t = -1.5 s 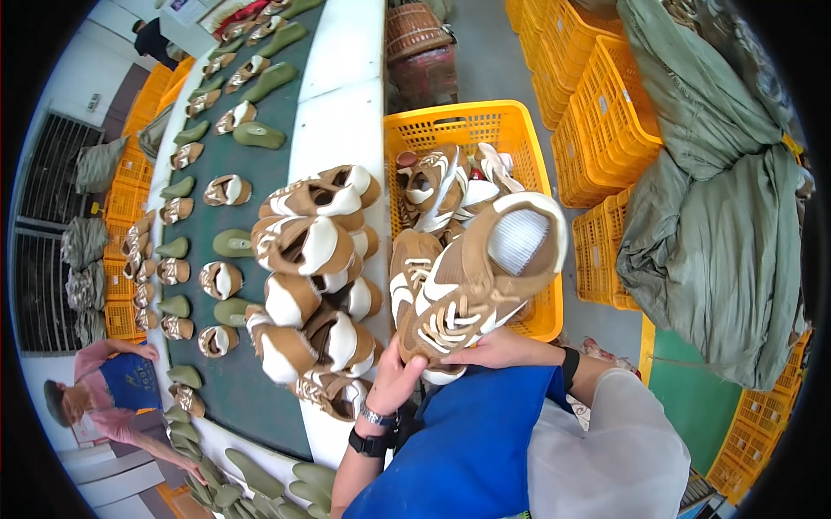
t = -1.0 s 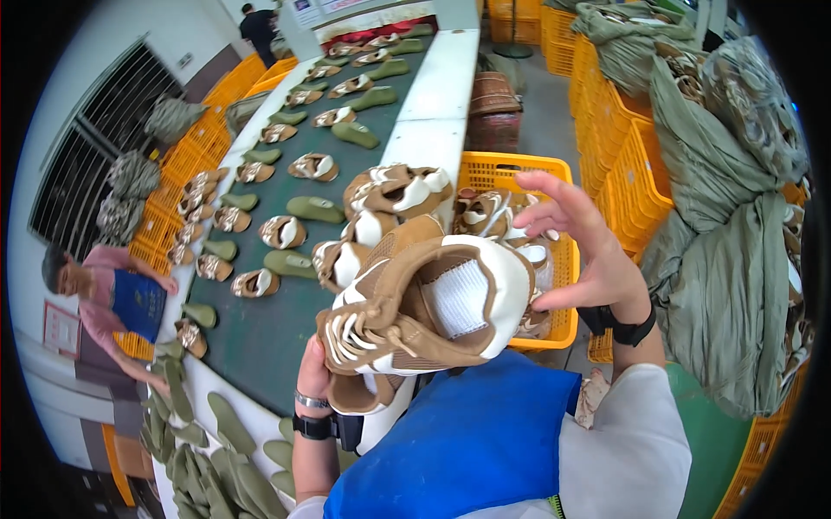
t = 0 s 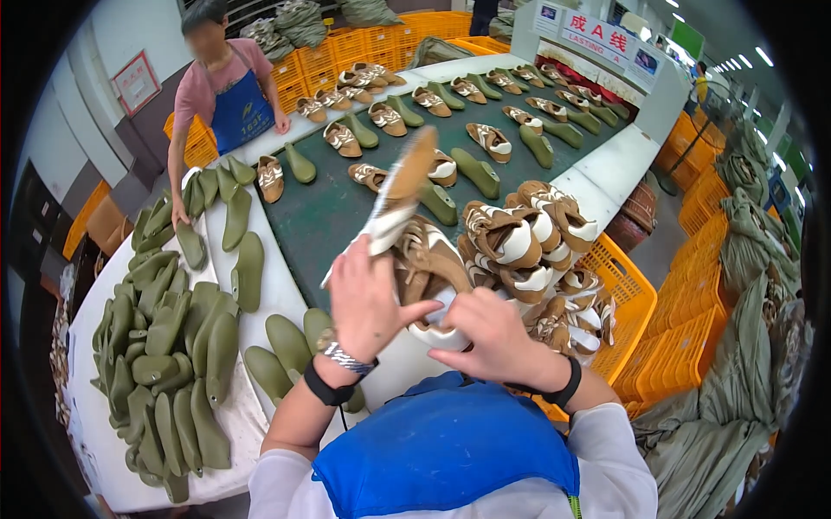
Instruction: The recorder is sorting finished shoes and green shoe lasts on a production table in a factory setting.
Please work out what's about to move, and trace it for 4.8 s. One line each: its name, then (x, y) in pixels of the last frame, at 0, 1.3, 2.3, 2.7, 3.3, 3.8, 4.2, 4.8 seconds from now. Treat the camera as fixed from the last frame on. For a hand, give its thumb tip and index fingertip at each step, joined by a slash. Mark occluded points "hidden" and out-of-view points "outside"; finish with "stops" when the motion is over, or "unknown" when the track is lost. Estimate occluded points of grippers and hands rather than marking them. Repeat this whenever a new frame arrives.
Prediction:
brown and white sneaker: (428, 270) (403, 290) (410, 314) stops
brown and white sneaker: (396, 201) (267, 262) (262, 273) (233, 263) (236, 239) stops
brown and white sneaker: hidden hidden hidden hidden hidden hidden (565, 301) (615, 315)
left hand: (416, 296)/(382, 256) (265, 299)/(255, 285) (268, 307)/(255, 280) (226, 270)/(217, 266) (326, 306)/(331, 293) (475, 366)/(482, 355) (494, 362)/(494, 360) (565, 332)/(558, 313)
right hand: (440, 350)/(456, 325) (419, 354)/(425, 333) (451, 342)/(444, 337) (456, 353)/(450, 334) (548, 365)/(546, 365) (560, 300)/(562, 297) (572, 304)/(576, 305) (616, 332)/(622, 328)

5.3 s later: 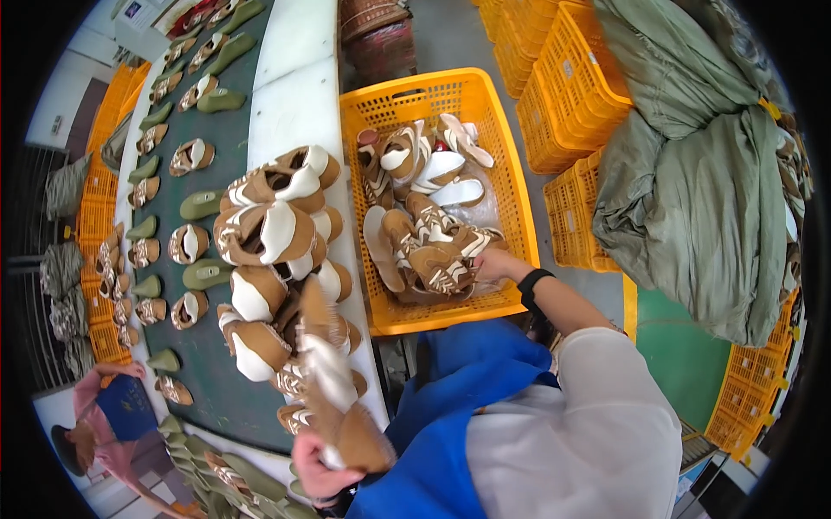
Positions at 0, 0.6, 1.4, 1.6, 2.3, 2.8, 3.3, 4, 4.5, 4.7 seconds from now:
brown and white sneaker: (335, 383) (293, 478) (315, 460) (326, 459) stops
brown and white sneaker: (467, 249) (452, 249) (323, 342) (317, 345) (311, 389) (314, 384) (324, 400) (219, 469) stops
left hand: (366, 473)/(331, 444) (329, 478)/(311, 479) (346, 451)/(320, 452) (323, 440)/(287, 443) (298, 475)/(269, 469) (276, 503)/(276, 479) outside/(281, 511) (275, 462)/(263, 456) (407, 441)/(399, 419) (414, 429)/(407, 408)
right hand: (473, 283)/(473, 267) (460, 267)/(442, 262) (341, 408)/(306, 383) (337, 420)/(307, 393) (309, 460)/(282, 420) (283, 435)/(281, 423) (286, 452)/(278, 444) (459, 251)/(460, 256) (456, 260)/(453, 252) (419, 271)/(423, 256)

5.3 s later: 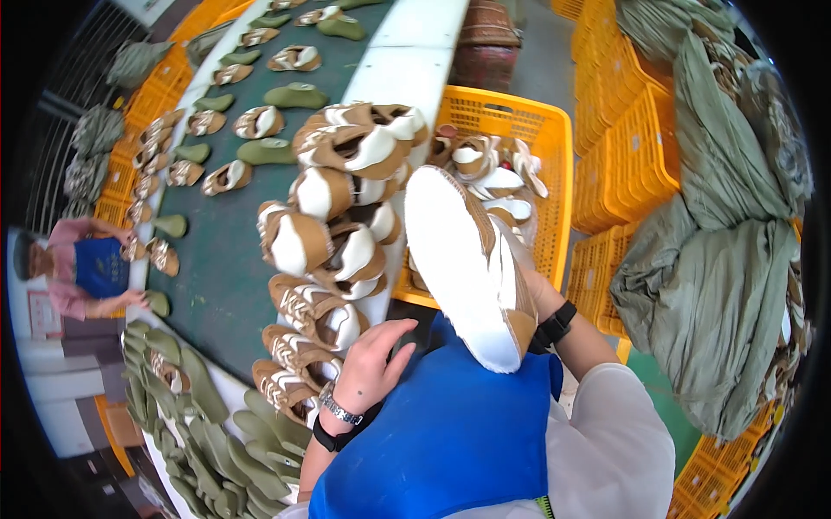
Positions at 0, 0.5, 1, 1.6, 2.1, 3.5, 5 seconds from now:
brown and white sneaker: (467, 266) (310, 321) (311, 316) (311, 316) (311, 316) (311, 316) (292, 316)
brown and white sneaker: hidden hidden (478, 234) (492, 230) (277, 315) (208, 255) (208, 255)
green shoe last: (273, 427) (273, 427) (273, 427) (273, 427) (273, 427) (265, 429) (244, 217)
green shoe last: (281, 461) (281, 461) (281, 461) (281, 461) (281, 461) (293, 464) (228, 323)
left hand: (408, 347)/(407, 326) (333, 375)/(305, 351) (381, 381)/(380, 362) (393, 356)/(394, 336) (291, 441)/(280, 426) (305, 484)/(288, 471) (245, 348)/(230, 332)
right hand: (476, 270)/(459, 259) (320, 324)/(307, 313) (491, 255)/(493, 250) (546, 235)/(520, 234) (315, 362)/(309, 340) (313, 446)/(303, 433) (324, 324)/(314, 318)

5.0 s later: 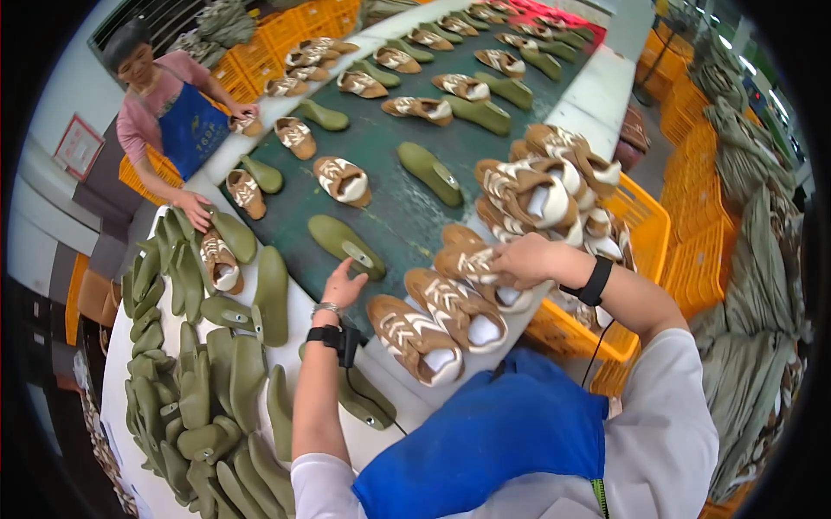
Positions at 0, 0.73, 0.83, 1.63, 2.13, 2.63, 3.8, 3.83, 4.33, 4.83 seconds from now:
brown and white sneaker: (475, 263) (485, 254) (475, 252) (300, 237) (313, 221) stops
green shoe last: (345, 247) (365, 221) stops
brown and white sneaker: hidden hidden hidden hidden hidden hidden (598, 257) (598, 262) (592, 313) (471, 290)
brown and white sneaker: hidden hidden hidden hidden hidden hidden (583, 253) (583, 253) (557, 267) (635, 261)
left hand: (364, 277)/(349, 254) (502, 345)/(485, 297) (502, 349)/(474, 295) (310, 257)/(319, 255) (338, 260)/(338, 251) (545, 390)/(556, 367) (574, 312)/(556, 282) (576, 313)/(558, 286) (591, 354)/(569, 312) (439, 328)/(441, 317)
right hand: (513, 281)/(497, 274) (530, 270)/(499, 275) (519, 270)/(487, 270) (502, 297)/(494, 282) (586, 301)/(583, 296) (586, 330)/(585, 327) (575, 293)/(565, 308) (573, 291)/(566, 302) (555, 265)/(550, 274) (647, 262)/(642, 252)

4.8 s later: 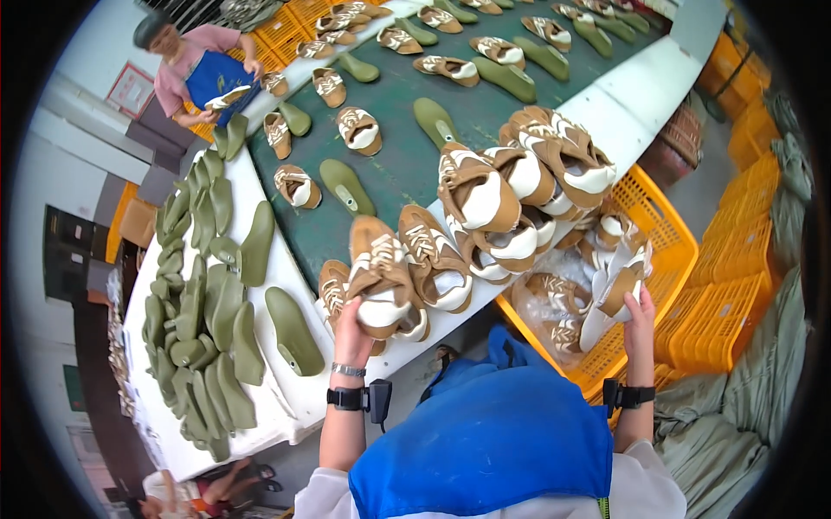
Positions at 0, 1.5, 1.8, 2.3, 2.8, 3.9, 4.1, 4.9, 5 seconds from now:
brown and white sneaker: (379, 274) (157, 250) (157, 250) (157, 250) (157, 250) hidden hidden hidden hidden
brown and white sneaker: (615, 288) (292, 345) (307, 338) (310, 317) (294, 305) (414, 260) (431, 254) (422, 262) (422, 262)
brown and white sneaker: (595, 307) (595, 307) (595, 307) (595, 307) (595, 307) (595, 307) (596, 308) (579, 310) (567, 318)
left hand: (355, 300)/(366, 290) (298, 378)/(295, 357) (293, 381)/(275, 353) (281, 373)/(282, 362) (248, 339)/(269, 318) (417, 300)/(417, 270) (433, 299)/(435, 262) (563, 301)/(561, 281) (574, 300)/(570, 284)
right hand: (627, 293)/(628, 279) (241, 296)/(253, 294) (287, 258)/(286, 255) (341, 233)/(336, 227) (326, 227)/(339, 244) (602, 305)/(598, 303) (597, 333)/(596, 332) (592, 342)/(586, 340) (582, 341)/(581, 332)

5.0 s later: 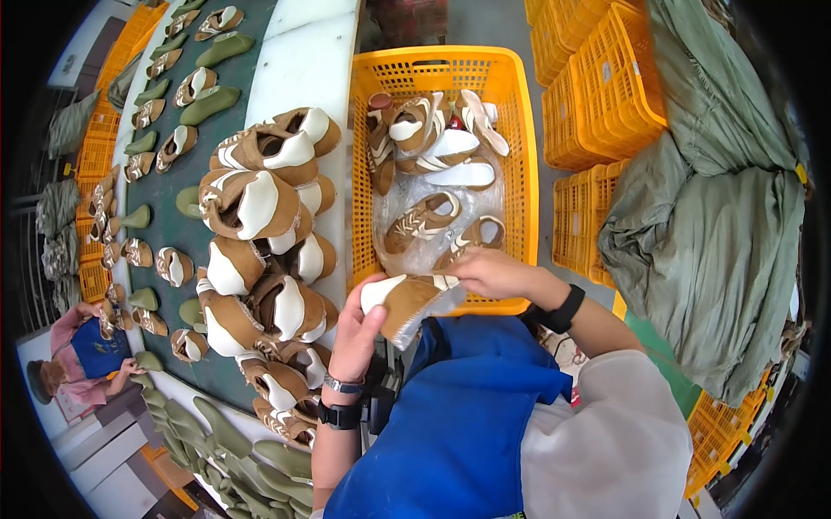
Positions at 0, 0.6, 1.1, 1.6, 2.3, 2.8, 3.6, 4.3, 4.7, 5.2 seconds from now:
brown and white sneaker: (410, 302) (402, 329) (395, 343) (228, 433) (281, 412) (271, 420) stops
brown and white sneaker: (473, 239) (472, 250) (474, 198) (436, 184) (348, 230) (356, 399) (343, 413) (264, 467) (187, 452) (207, 461)
brown and white sneaker: (422, 221) (422, 221) (422, 221) (422, 221) (422, 221) (422, 221) (462, 190) (220, 427) (165, 418) (157, 406)
green shoe last: (220, 427) (220, 427) (220, 427) (220, 427) (220, 427) (220, 427) (220, 427) (220, 427) (220, 427) (207, 412)
left hand: (380, 307)/(374, 280) (395, 358)/(385, 346) (404, 400)/(388, 377) (290, 460)/(268, 462) (314, 439)/(296, 438) (364, 411)/(360, 369) (368, 422)/(348, 378) (250, 498)/(244, 473) (201, 476)/(203, 465) (224, 432)/(219, 433)
right hand: (460, 286)/(452, 277) (487, 258)/(488, 245) (490, 200)/(473, 209) (442, 205)/(407, 212) (377, 261)/(352, 271) (413, 309)/(407, 315) (489, 205)/(479, 216) (243, 452)/(241, 442) (180, 440)/(174, 431) (235, 438)/(230, 430)

